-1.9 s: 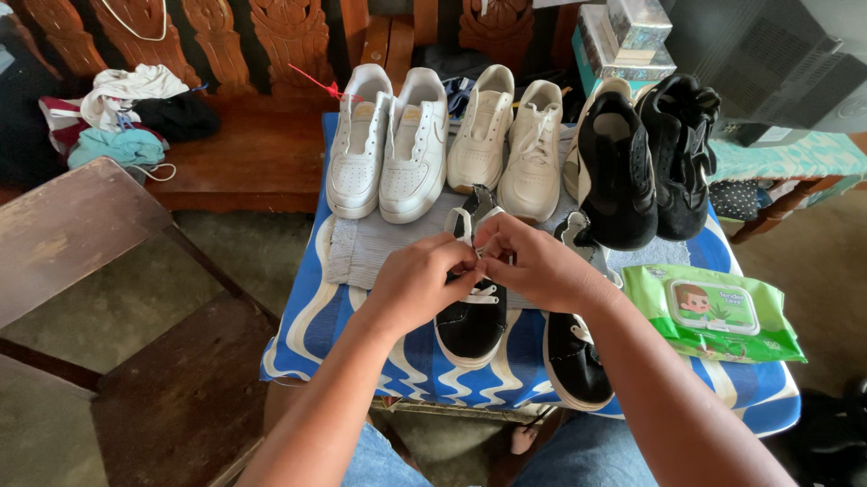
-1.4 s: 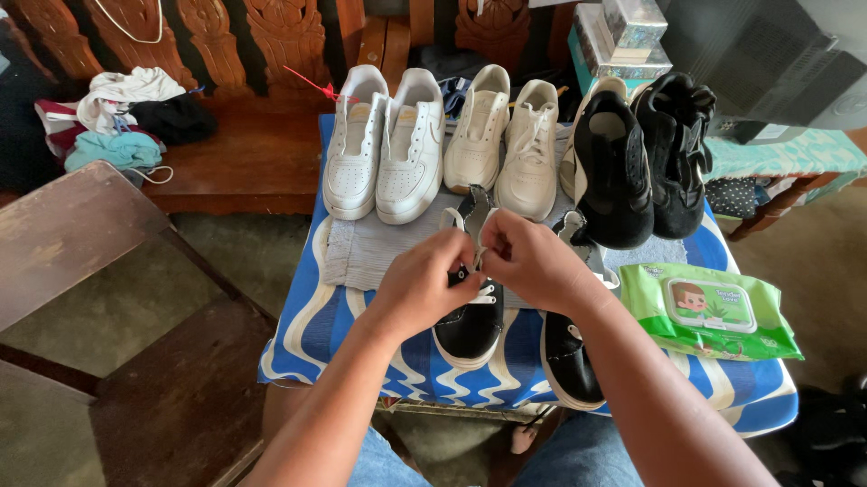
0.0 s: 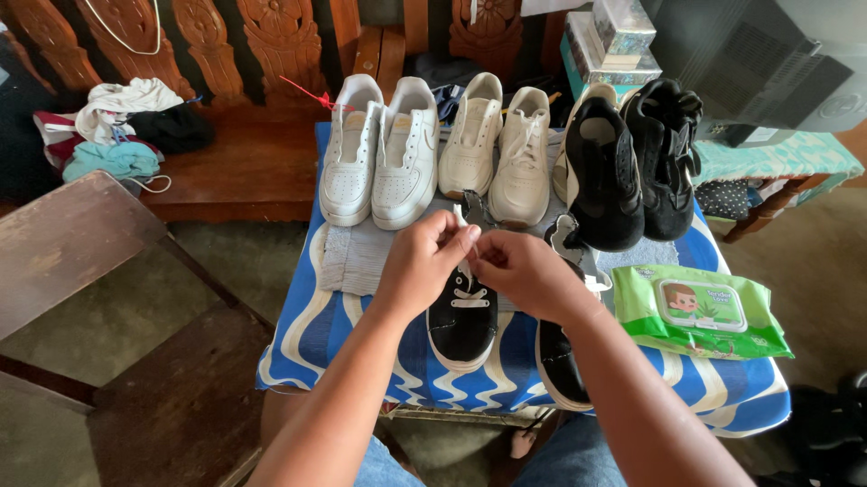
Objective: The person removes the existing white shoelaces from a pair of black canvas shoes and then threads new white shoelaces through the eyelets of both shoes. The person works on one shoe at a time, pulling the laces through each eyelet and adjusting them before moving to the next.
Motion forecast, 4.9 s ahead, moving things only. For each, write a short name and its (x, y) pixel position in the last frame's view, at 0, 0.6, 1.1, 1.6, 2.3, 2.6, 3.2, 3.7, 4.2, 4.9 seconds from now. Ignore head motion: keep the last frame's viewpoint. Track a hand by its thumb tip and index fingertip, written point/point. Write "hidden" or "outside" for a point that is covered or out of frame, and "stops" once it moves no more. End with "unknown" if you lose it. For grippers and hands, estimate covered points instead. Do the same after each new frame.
black canvas shoe: (463, 292) (467, 288) (467, 290) (465, 294) (486, 310) (489, 310) (490, 309) (489, 310) (489, 311) (481, 308)
white shoelace: (466, 257) (470, 237) (472, 275) (470, 283) (480, 282) (487, 279) (484, 296) (492, 316) (493, 312) (483, 302)
left hand: (475, 228)/(468, 239) (494, 275)/(479, 262) (474, 251)/(476, 246) (463, 282)/(463, 267) (462, 315)/(463, 309) (480, 319)/(478, 304) (480, 313)/(479, 303) (485, 318)/(475, 318) (487, 298)/(483, 294) (472, 311)/(470, 298)
right hand: (469, 264)/(477, 267) (487, 229)/(481, 219) (477, 261)/(468, 220) (497, 275)/(484, 257) (495, 291)/(503, 284) (507, 288)/(510, 267) (497, 319)/(501, 312) (506, 307)/(502, 306) (507, 317)/(499, 300) (494, 301)/(495, 294)

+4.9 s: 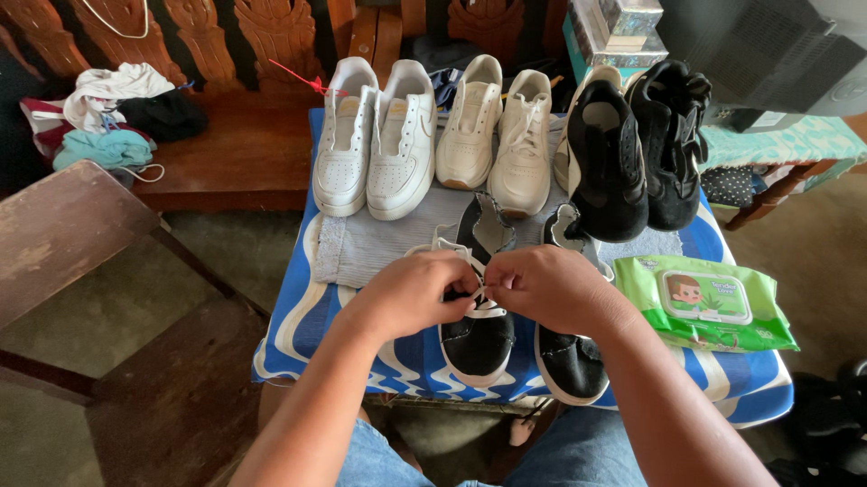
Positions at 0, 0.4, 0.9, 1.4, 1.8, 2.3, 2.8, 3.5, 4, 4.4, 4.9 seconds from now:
white shoelace: (481, 294) (482, 292) (476, 283) (485, 281) (485, 279) (490, 274) (490, 271) (494, 250) (485, 290) stops
left hand: (469, 303)/(467, 289) (481, 277)/(471, 268) (472, 272)/(460, 262) (470, 291)/(463, 273) (484, 263)/(471, 256) (478, 277)/(472, 267) (486, 269)/(477, 255) (463, 252)/(452, 240) (470, 279)/(472, 267) (470, 271)/(472, 262) (492, 305)/(474, 290)
right hand: (492, 292)/(493, 285) (483, 292)/(492, 278) (480, 283)/(486, 259) (484, 266)/(492, 266) (476, 293)/(491, 272) (484, 254)/(489, 249) (481, 280)/(489, 276) (498, 308)/(491, 279) (512, 299)/(491, 295) (501, 302)/(503, 300) (504, 297)/(504, 288)

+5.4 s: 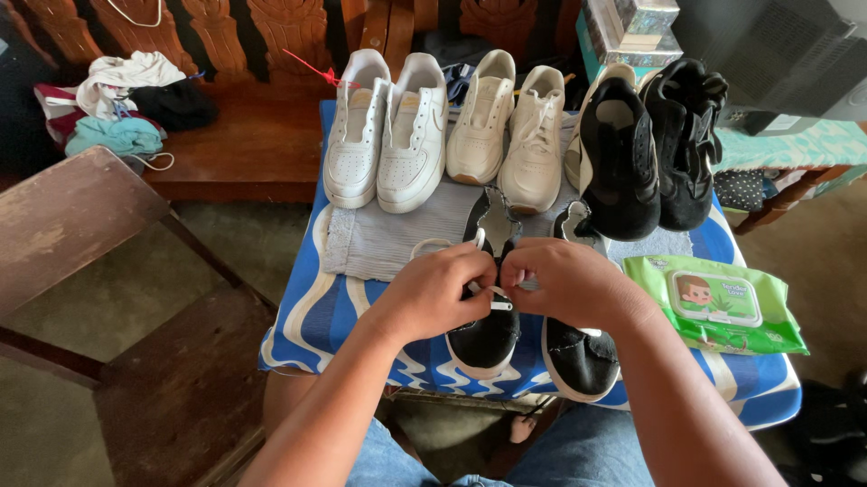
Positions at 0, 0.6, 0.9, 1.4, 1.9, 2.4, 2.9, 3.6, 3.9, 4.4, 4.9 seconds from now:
white shoelace: (497, 291) (495, 280) (494, 281) (495, 275) (496, 266) (508, 253) (484, 255) (483, 250) (485, 258) (488, 277) (480, 267)
left hand: (487, 294)/(479, 287) (498, 290)/(482, 281) (492, 282)/(481, 272) (508, 300)/(482, 280) (507, 277)/(489, 272) (503, 269)/(487, 258) (495, 236)/(491, 240) (495, 306)/(489, 275) (473, 281)/(467, 275) (477, 285)/(472, 269) (476, 307)/(476, 298)
right hand: (512, 296)/(512, 284) (507, 279)/(507, 264) (503, 302)/(507, 278) (498, 272)/(505, 261) (504, 288)/(511, 253) (514, 241)/(520, 235) (498, 269)/(503, 256) (517, 222)/(496, 199) (517, 267)/(508, 261) (495, 321)/(496, 303) (507, 291)/(514, 278)

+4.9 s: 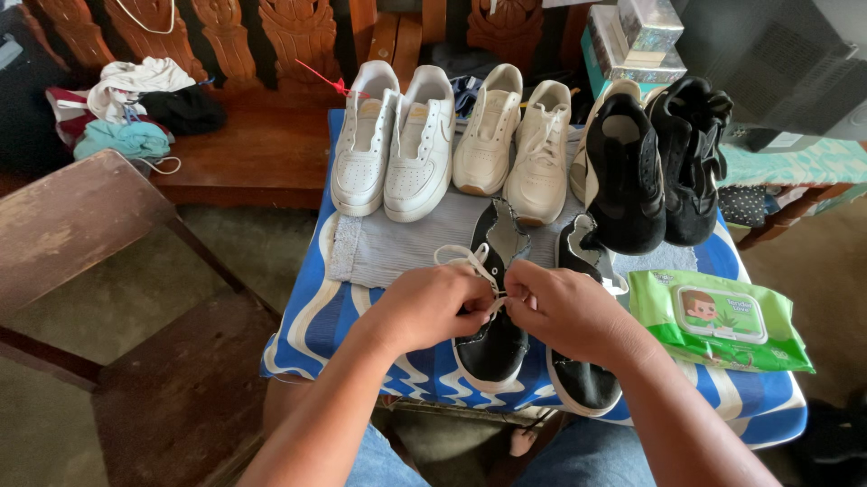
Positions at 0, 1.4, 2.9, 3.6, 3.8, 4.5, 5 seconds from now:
white shoelace: (485, 280) (507, 275) (470, 283) (522, 251) (508, 264) (508, 261) (491, 241)
left hand: (481, 320)/(480, 311) (491, 321)/(489, 288) (457, 215)/(457, 204) (459, 283)/(475, 220) (478, 315)/(485, 278) (488, 294)/(480, 287) (473, 250)/(461, 243)
right hand: (511, 305)/(519, 292) (522, 307)/(527, 297) (520, 303)/(523, 297) (582, 191)/(582, 176) (520, 260)/(553, 167) (523, 319)/(523, 310) (514, 264)/(523, 252)

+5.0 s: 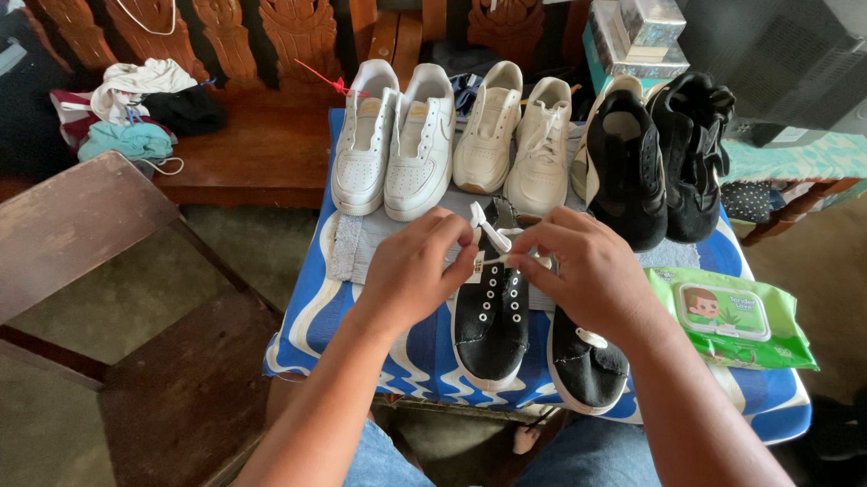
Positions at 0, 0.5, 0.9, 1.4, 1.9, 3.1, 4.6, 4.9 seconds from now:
black canvas shoe: (493, 303) (493, 303) (493, 303) (493, 303) (500, 303) (451, 257) stops
black canvas shoe: (587, 326) (587, 326) (587, 326) (587, 326) (600, 324) (559, 315) (559, 330) (564, 328)
white shoelace: (490, 239) (481, 253) (464, 226) (484, 247) (418, 233) stops
white shoelace: (591, 335) (591, 335) (591, 335) (591, 335) (591, 335) (591, 335) (565, 320) (569, 315)
left hand: (472, 249)/(460, 242) (507, 272)/(496, 210) (452, 221)/(452, 201) (449, 271)/(468, 210) (520, 294)/(494, 273) (538, 293)/(565, 248) (541, 296)/(546, 289) (549, 297)/(552, 285)
right hand: (513, 263)/(523, 250) (500, 249)/(499, 238) (504, 262)/(501, 248) (591, 264)/(584, 246) (586, 298)/(587, 249) (553, 289)/(564, 284) (574, 306)/(579, 294) (574, 302)/(571, 288)

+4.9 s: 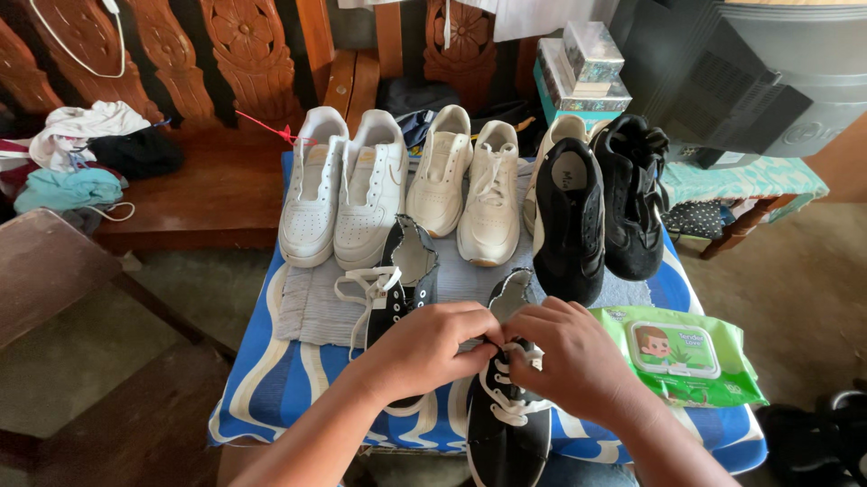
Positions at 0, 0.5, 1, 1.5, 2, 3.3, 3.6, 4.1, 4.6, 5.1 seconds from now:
black canvas shoe: (509, 388) (508, 390) (506, 391) (511, 393) (510, 392) (509, 390) (507, 387) (502, 388) (499, 384) (491, 380)
white shoelace: (509, 379) (507, 382) (514, 367) (522, 361) (516, 365) (507, 381) (507, 380) (502, 384) (499, 377) (495, 375)
left hand: (493, 357)/(496, 343) (487, 356)/(489, 343) (502, 351)/(501, 341) (521, 338)/(522, 329) (504, 318)/(521, 276) (501, 345)/(490, 342) (494, 351)/(498, 344) (506, 360)/(499, 350) (495, 335)/(504, 315) (508, 363)/(503, 337)
right hand: (520, 358)/(516, 343) (513, 357)/(506, 329) (543, 307)/(542, 296) (541, 327)/(538, 285) (520, 330)/(522, 335) (525, 360)/(504, 327) (532, 352)/(526, 334) (534, 358)/(525, 341) stops

